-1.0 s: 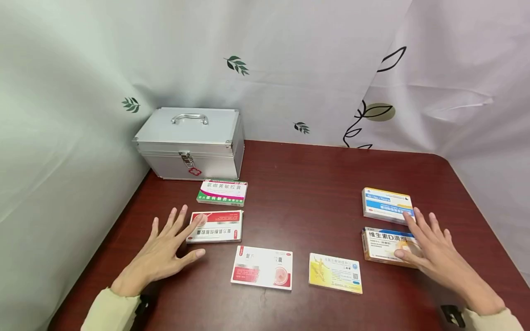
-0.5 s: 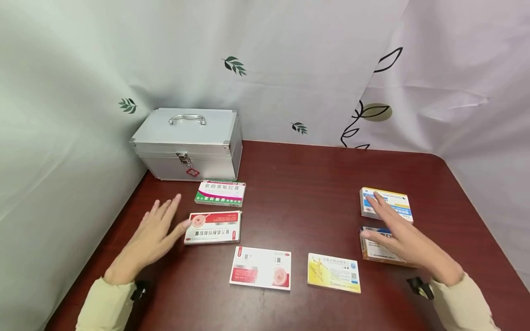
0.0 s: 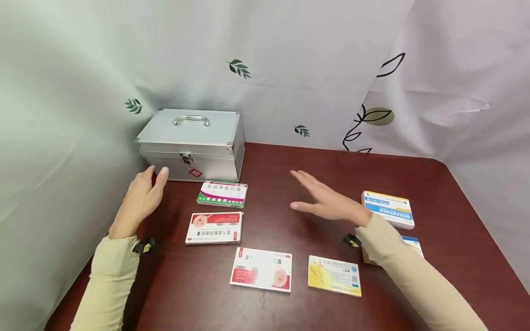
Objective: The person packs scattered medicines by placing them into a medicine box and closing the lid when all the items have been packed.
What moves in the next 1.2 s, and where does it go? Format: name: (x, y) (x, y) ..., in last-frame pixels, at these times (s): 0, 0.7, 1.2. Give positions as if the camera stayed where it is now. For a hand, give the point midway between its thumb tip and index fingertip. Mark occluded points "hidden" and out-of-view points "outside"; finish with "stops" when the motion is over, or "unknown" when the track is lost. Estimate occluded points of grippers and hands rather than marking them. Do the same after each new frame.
left hand: (151, 168) (134, 141) (141, 143)
right hand: (290, 187) (219, 148) (219, 148)

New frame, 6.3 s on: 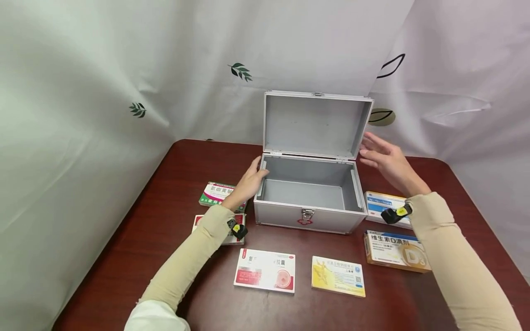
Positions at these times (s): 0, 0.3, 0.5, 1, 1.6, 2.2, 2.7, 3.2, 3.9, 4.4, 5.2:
blue and white medicine carton: (389, 209) (389, 209) (389, 209) (390, 209) (391, 210) (401, 184) (380, 178) (334, 180) (299, 190) (285, 196) (278, 196)
right hand: (362, 141) (360, 165) (367, 176) (376, 207) (380, 207) (396, 184) (372, 173) (323, 180) (287, 188) (276, 199) (270, 200)

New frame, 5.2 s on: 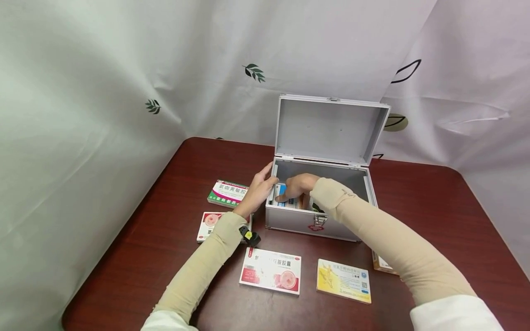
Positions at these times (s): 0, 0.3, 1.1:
right hand: (279, 201) (282, 204) (321, 173)

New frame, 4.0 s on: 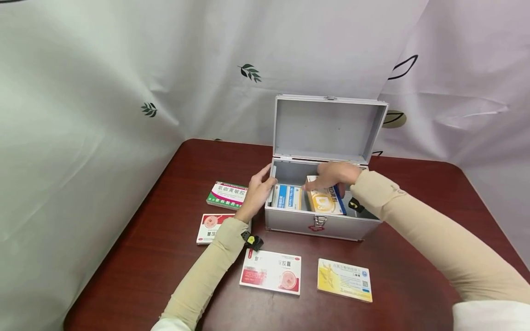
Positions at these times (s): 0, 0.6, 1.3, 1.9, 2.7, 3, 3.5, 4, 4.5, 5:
orange and white vitamin D carton: (325, 196) (314, 200) stops
yellow and white medicine carton: (344, 280) (344, 280) (344, 280) (344, 280) (344, 280) (344, 281) (344, 282) (351, 227) (345, 193) (337, 201)
right hand: (311, 186) (301, 197) (304, 200) (305, 187) (324, 270) (325, 281) (325, 281) (327, 214) (329, 187) (323, 197)

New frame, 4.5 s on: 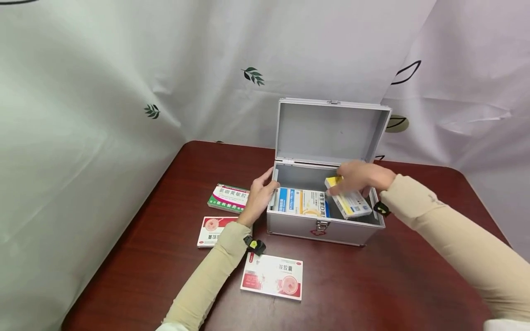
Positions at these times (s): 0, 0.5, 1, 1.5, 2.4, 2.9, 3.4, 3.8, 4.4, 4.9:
yellow and white medicine carton: (348, 197) (339, 205) (339, 207) stops
red and white medicine carton: (272, 276) (272, 276) (272, 276) (272, 276) (272, 276) (272, 276) (272, 276) (272, 276) (273, 277) (277, 287)
left hand: (272, 174) (273, 173) (273, 174) (273, 173) (272, 174) (272, 174) (272, 176) (258, 221) (281, 283) (285, 291)
right hand: (332, 191) (326, 200) (335, 210) (334, 208) (360, 185) (361, 185) (365, 183) stops

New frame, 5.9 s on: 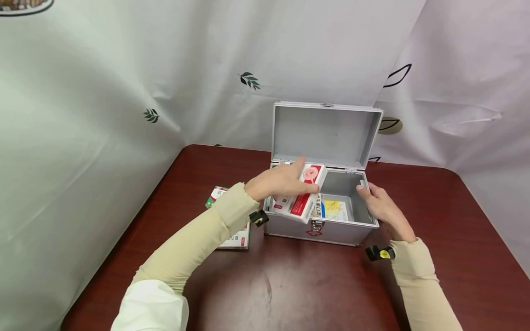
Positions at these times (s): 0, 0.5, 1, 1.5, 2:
red and white medicine carton: (297, 192) (292, 192) (285, 201) stops
left hand: (309, 172) (301, 181) (296, 194) (291, 201) (292, 198)

